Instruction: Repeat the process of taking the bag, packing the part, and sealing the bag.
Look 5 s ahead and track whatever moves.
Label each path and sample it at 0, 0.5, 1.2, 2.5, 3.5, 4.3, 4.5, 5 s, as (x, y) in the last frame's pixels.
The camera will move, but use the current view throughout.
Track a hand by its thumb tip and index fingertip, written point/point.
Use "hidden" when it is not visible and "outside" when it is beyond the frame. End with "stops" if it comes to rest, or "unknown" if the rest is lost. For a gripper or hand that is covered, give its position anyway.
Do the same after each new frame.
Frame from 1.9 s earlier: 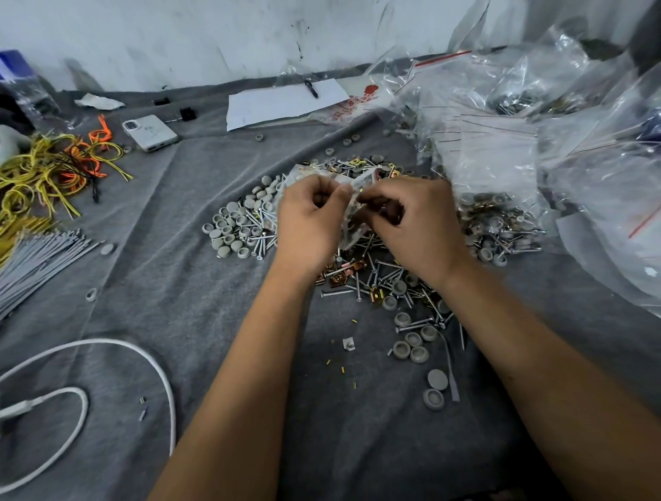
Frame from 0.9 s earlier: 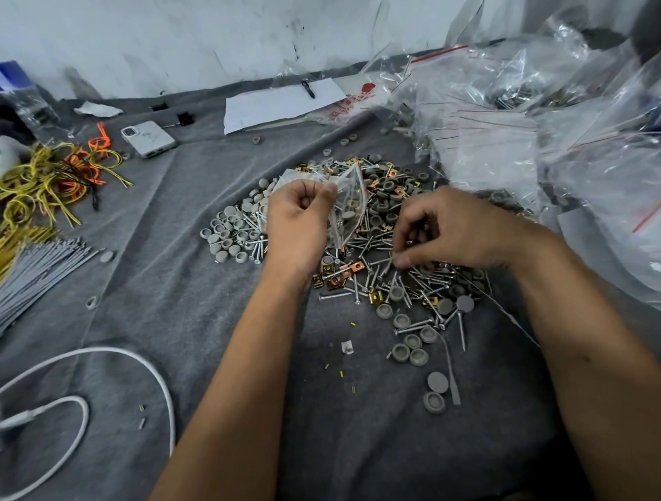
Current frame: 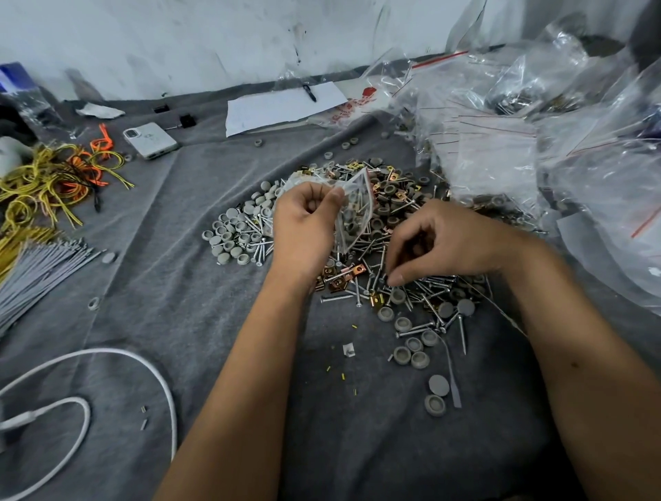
clear zip bag with hardware parts: (347, 206) (344, 202) (340, 201) (319, 194) (342, 203) (330, 192) (307, 187) (321, 188)
gray plastic cap: (398, 295) (384, 256) (356, 213) hidden hidden hidden hidden hidden
square copper clip nut: (357, 270) (357, 270) (357, 270) hidden (367, 202) (338, 210) (318, 205) hidden
left hand: (336, 190)/(342, 205) (331, 190)/(337, 206) (334, 192)/(337, 208) (301, 181)/(309, 192) (337, 190)/(339, 206) (307, 182)/(312, 199) (285, 177)/(289, 197) (304, 179)/(310, 194)
right hand: (388, 281)/(384, 270) (383, 263)/(380, 252) (357, 217)/(361, 202) (343, 283)/(344, 268) (370, 206)/(369, 193) (389, 257)/(391, 249) (389, 265)/(390, 254) (382, 254)/(384, 248)

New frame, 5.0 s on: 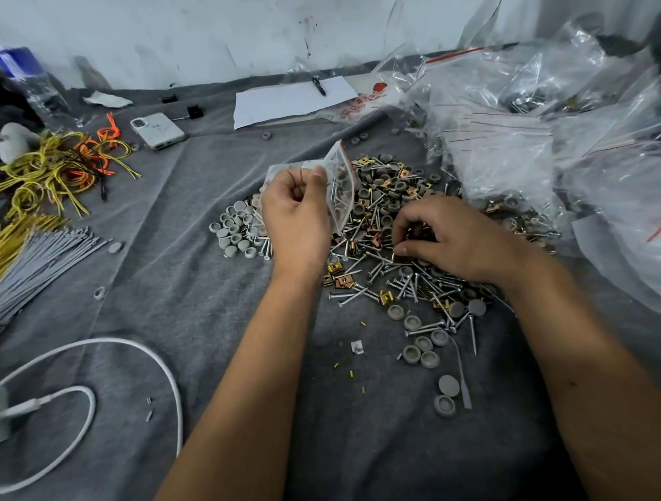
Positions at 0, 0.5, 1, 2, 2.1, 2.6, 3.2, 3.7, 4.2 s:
clear zip bag with hardware parts: (333, 183) (344, 187) stops
left hand: (315, 173)/(321, 188) (336, 174)/(342, 188) stops
right hand: (391, 252)/(394, 245) (392, 209)/(381, 197) (381, 216)/(389, 210) (391, 226)/(387, 213) (393, 225)/(393, 214) (385, 229)/(391, 221) (400, 224)/(401, 215) (400, 235)/(395, 222) (417, 207)/(409, 206)

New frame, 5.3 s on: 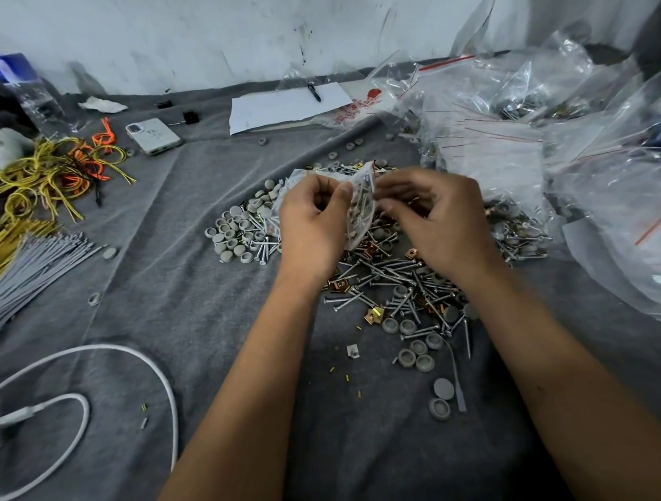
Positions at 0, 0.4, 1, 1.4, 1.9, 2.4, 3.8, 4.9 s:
right hand: (384, 202)/(380, 178) (405, 216)/(396, 198) (398, 214)/(406, 206) (379, 201)/(377, 195) (402, 225)/(400, 217) (402, 260)/(411, 251) (404, 234)/(406, 226) (384, 203)/(379, 191)

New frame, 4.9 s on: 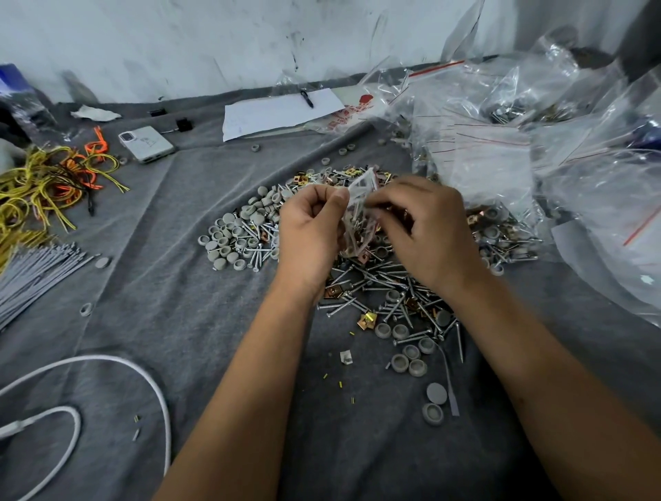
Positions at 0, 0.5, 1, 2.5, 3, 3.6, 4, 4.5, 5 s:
clear zip bag with hardware parts: (354, 214) (340, 199) (358, 208) (348, 250) (350, 251) (357, 268) stops
left hand: (339, 195)/(345, 208) (293, 185)/(298, 197) (296, 172)/(325, 188) (301, 192)/(318, 203) (303, 187)/(315, 184) (355, 204)/(349, 211) (354, 212)/(349, 218) (359, 214)/(347, 219) (345, 216)/(342, 217)
right hand: (375, 209)/(370, 197) (380, 192)/(373, 191) (413, 156)/(403, 169) (377, 189)/(371, 207) (393, 179)/(385, 192) (366, 202)/(362, 196) (362, 208)/(360, 203) (365, 211)/(365, 206) (372, 204)/(370, 201)

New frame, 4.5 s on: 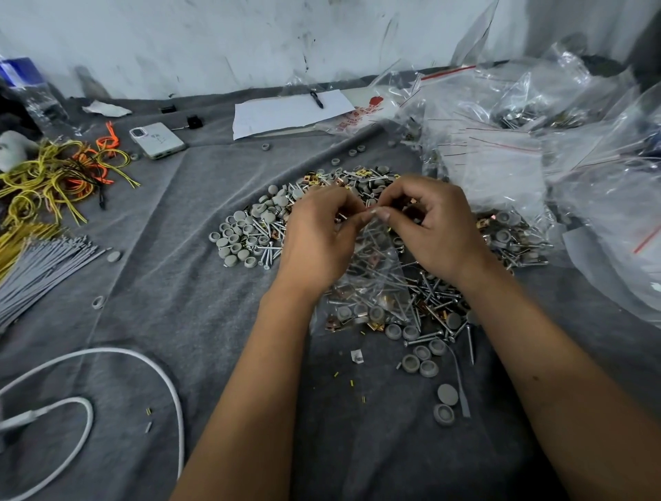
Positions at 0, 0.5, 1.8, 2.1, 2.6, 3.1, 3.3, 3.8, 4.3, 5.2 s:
left hand: (372, 214)/(360, 220) (358, 216)/(354, 217) (350, 214)/(346, 219) (353, 214)/(351, 217) (347, 210)/(343, 215) (343, 206)/(340, 209) (340, 209)/(336, 213) (354, 215)/(349, 216) (362, 215)/(354, 222) (369, 223)/(364, 224)
right hand: (378, 212)/(378, 207) (385, 205)/(383, 202) (399, 195)/(396, 194) (396, 194)/(392, 196) (394, 195)/(393, 193) (396, 194)/(393, 193) (401, 191)/(398, 189) (382, 204)/(382, 200) (381, 205)/(377, 202) (371, 217)/(370, 218)

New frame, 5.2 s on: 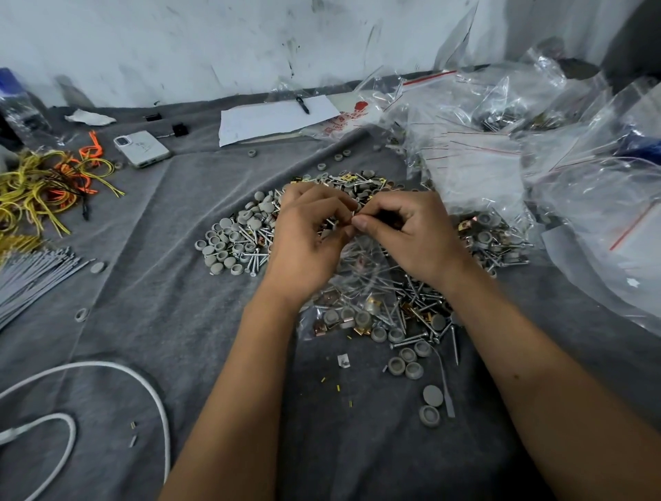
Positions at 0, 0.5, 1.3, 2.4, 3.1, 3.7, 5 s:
clear zip bag with hardware parts: (351, 279) (344, 277) (351, 231) (412, 174) (473, 154) (472, 168) (472, 168)
empty clear zip bag: hidden hidden hidden hidden hidden outside (296, 250)
left hand: (354, 228)/(349, 229) (337, 200)/(337, 208) (320, 198)/(322, 199) (391, 193)/(380, 198) (488, 175)/(485, 173) (626, 238)/(615, 225) (251, 227)/(234, 224)
right hand: (355, 221)/(354, 223) (346, 242)/(346, 248) (374, 199)/(373, 219) (447, 150)/(432, 168) (522, 162)/(542, 159) outside (354, 224)/(352, 228)

